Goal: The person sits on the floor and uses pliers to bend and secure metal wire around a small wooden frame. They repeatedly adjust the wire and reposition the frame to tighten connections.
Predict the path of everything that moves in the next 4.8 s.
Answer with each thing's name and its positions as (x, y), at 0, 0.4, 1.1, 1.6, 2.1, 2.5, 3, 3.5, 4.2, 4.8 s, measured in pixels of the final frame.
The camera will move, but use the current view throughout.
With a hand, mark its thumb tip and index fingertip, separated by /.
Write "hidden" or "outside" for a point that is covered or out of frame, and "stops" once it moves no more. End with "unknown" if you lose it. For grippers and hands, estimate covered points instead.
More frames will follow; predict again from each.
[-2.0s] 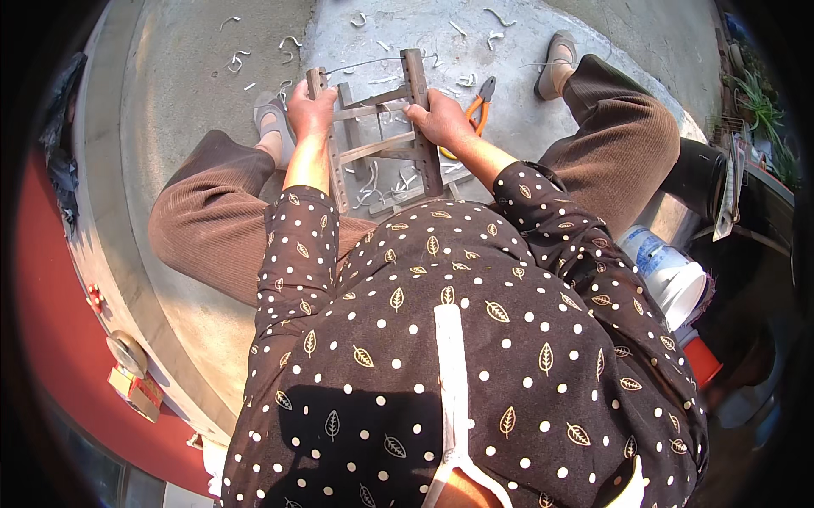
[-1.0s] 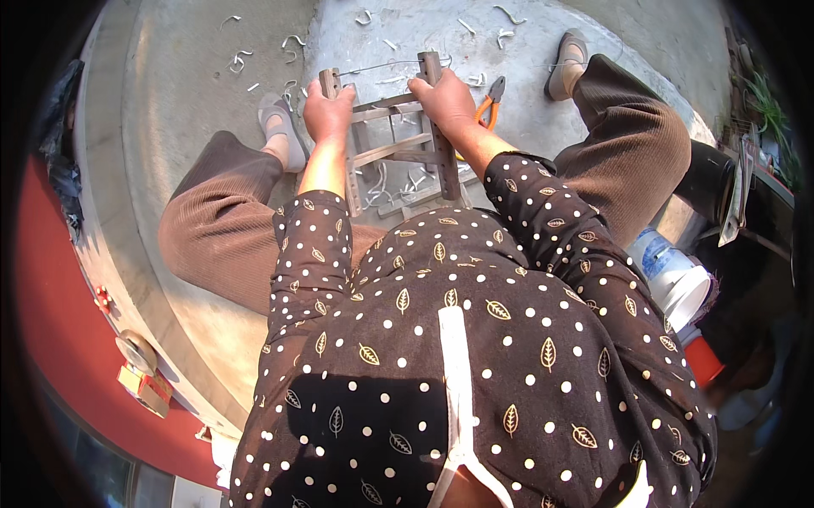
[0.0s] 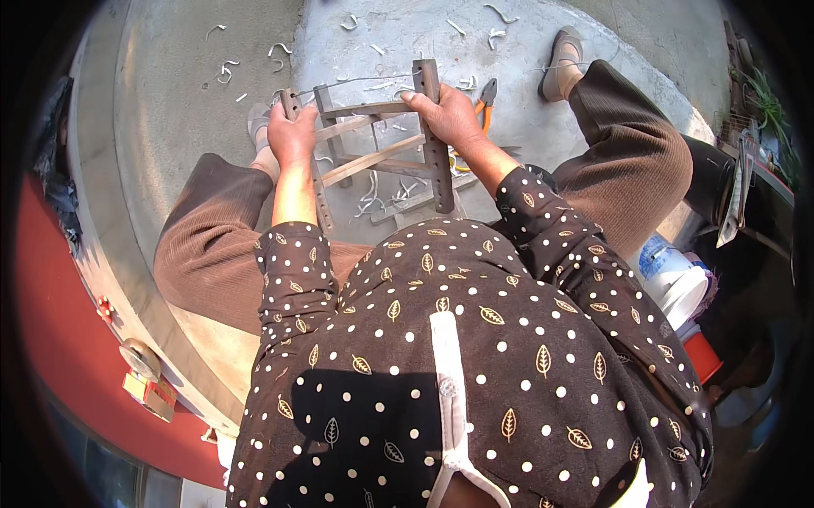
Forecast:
wooden folding stool frame: (370, 146) (359, 123) (339, 125) (345, 151) (336, 145) (334, 129) (324, 112) (316, 123) (318, 135) (331, 139)
orange-handled pliers: (486, 104) (486, 104) (486, 104) (486, 104) (486, 104) (486, 104) (483, 112) (467, 98) (375, 220) (364, 213)
thin metal wire: (356, 80) (352, 69) (335, 46) (363, 69) (329, 71) hidden hidden hidden (279, 68) (319, 56)
left hand: (311, 106)/(299, 109) (308, 89)/(290, 84) (375, 117)/(358, 79) (358, 135)/(358, 98) (347, 120)/(336, 87) (318, 118)/(297, 93) (302, 123)/(279, 105) (303, 123)/(278, 100) (324, 111)/(302, 86) (349, 105)/(338, 71)
right hand: (405, 97)/(424, 106) (402, 101)/(417, 102) (410, 93)/(413, 95) (386, 111)/(385, 107) (390, 107)/(389, 107) (480, 118)/(486, 122) (480, 141)/(489, 149) (478, 103)/(478, 105) (436, 166)/(439, 182) (405, 179)/(418, 183)

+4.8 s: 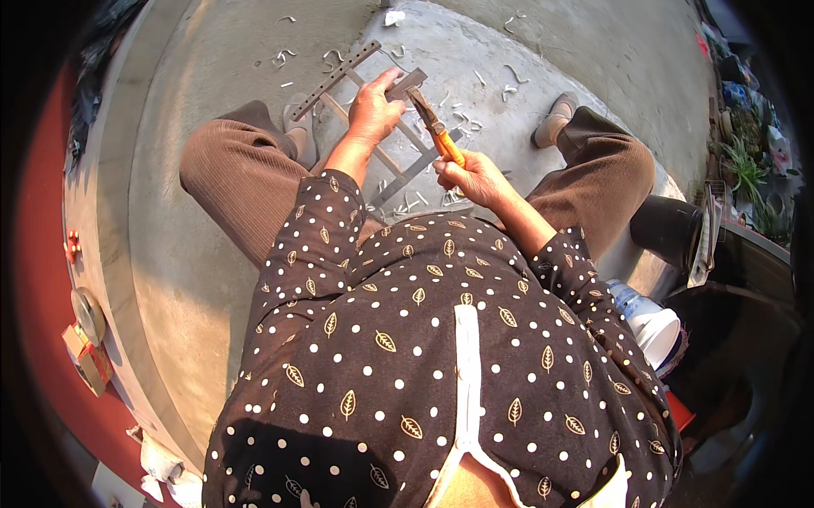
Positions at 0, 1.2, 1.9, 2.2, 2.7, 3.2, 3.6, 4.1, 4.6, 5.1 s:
wooden folding stool frame: (375, 127) (369, 124) (371, 124) (373, 125) (374, 125) (375, 129) (378, 125) (380, 121) (382, 125) (403, 132)
orange-handled pliers: (439, 131) (431, 122) (446, 116) (444, 115) (448, 113) (474, 122) (486, 122) (485, 119) (494, 116) (515, 127)
thin metal wire: (390, 58) (393, 58) (384, 58) (385, 60) (388, 60) (412, 72) (412, 71) (405, 69) (414, 65) (447, 87)
left hand: (400, 104)/(399, 76) (406, 91)/(403, 90) (393, 98)/(389, 72) (393, 99)/(391, 75) (399, 102)/(395, 78) (406, 116)/(406, 92) (404, 117)/(405, 91) (410, 114)/(403, 92) (435, 116)/(435, 85) (456, 140)/(457, 114)
right hand: (435, 165)/(442, 175) (439, 160)/(442, 149) (444, 161)/(439, 145) (440, 161)/(435, 143) (443, 159)/(451, 149) (477, 163)/(473, 176) (484, 169)/(493, 165) (476, 168)/(482, 166) (499, 164)/(503, 161) (513, 174)/(515, 173)

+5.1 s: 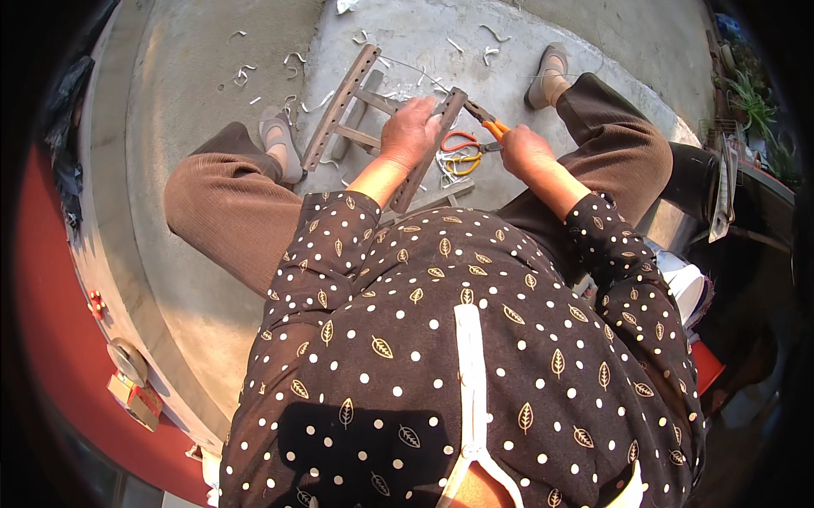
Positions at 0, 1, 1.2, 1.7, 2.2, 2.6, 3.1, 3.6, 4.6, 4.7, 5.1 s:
wooden folding stool frame: (378, 130) (384, 127) (381, 126) (366, 120) (360, 112) (358, 114) (356, 112) (357, 111) (355, 112) (349, 111) (347, 109)
orange-handled pliers: (487, 122) (480, 132) (479, 130) (472, 130) (467, 134) (467, 136) (466, 132) (467, 133) (458, 127) stops
thin metal wire: (415, 69) (412, 72) (410, 75) (400, 69) (399, 68) (397, 68) (391, 64) (392, 63) (378, 55) (360, 51) (355, 47)
left hand: (436, 125)/(432, 97) (424, 105)/(433, 75) (445, 134)/(443, 101) (426, 126)/(427, 97) (420, 124)/(427, 91) (419, 123)/(428, 93) (411, 121)/(421, 89) (418, 118)/(422, 88) (410, 103)/(405, 73) (399, 93)/(390, 64) (393, 90)/(384, 62)
right hand: (506, 150)/(509, 147) (501, 160)/(499, 158) (500, 160)/(500, 157) (496, 159)/(497, 157) (490, 163)/(491, 161) (483, 172)/(490, 169) (491, 162)/(489, 154) (487, 165)/(488, 159) (473, 160)/(470, 151) (467, 156)/(471, 156) (451, 151)/(460, 158)

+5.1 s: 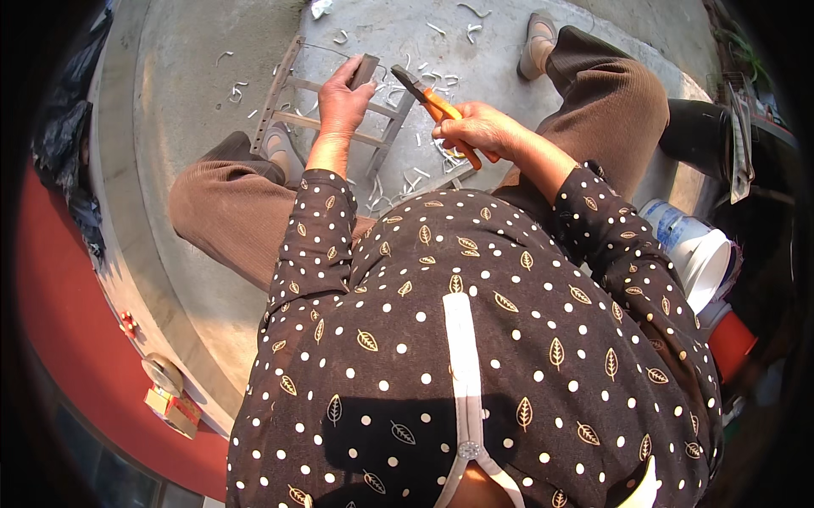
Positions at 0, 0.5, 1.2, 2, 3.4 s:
wooden folding stool frame: (331, 109) (334, 111) (355, 98) (374, 91) (312, 75)
orange-handled pliers: (435, 105) (427, 80) (496, 36) (499, 38) hidden
thin metal wire: (327, 50) hidden hidden (261, 56) (152, 89)
left hand: (371, 83)/(359, 58) (316, 79)/(300, 57) (285, 103)/(263, 67) (267, 149)/(242, 98) (198, 248)/(137, 188)
right hand: (436, 134)/(449, 139) (431, 116)/(446, 122) (477, 47)/(472, 52) (478, 51)/(472, 55) unknown

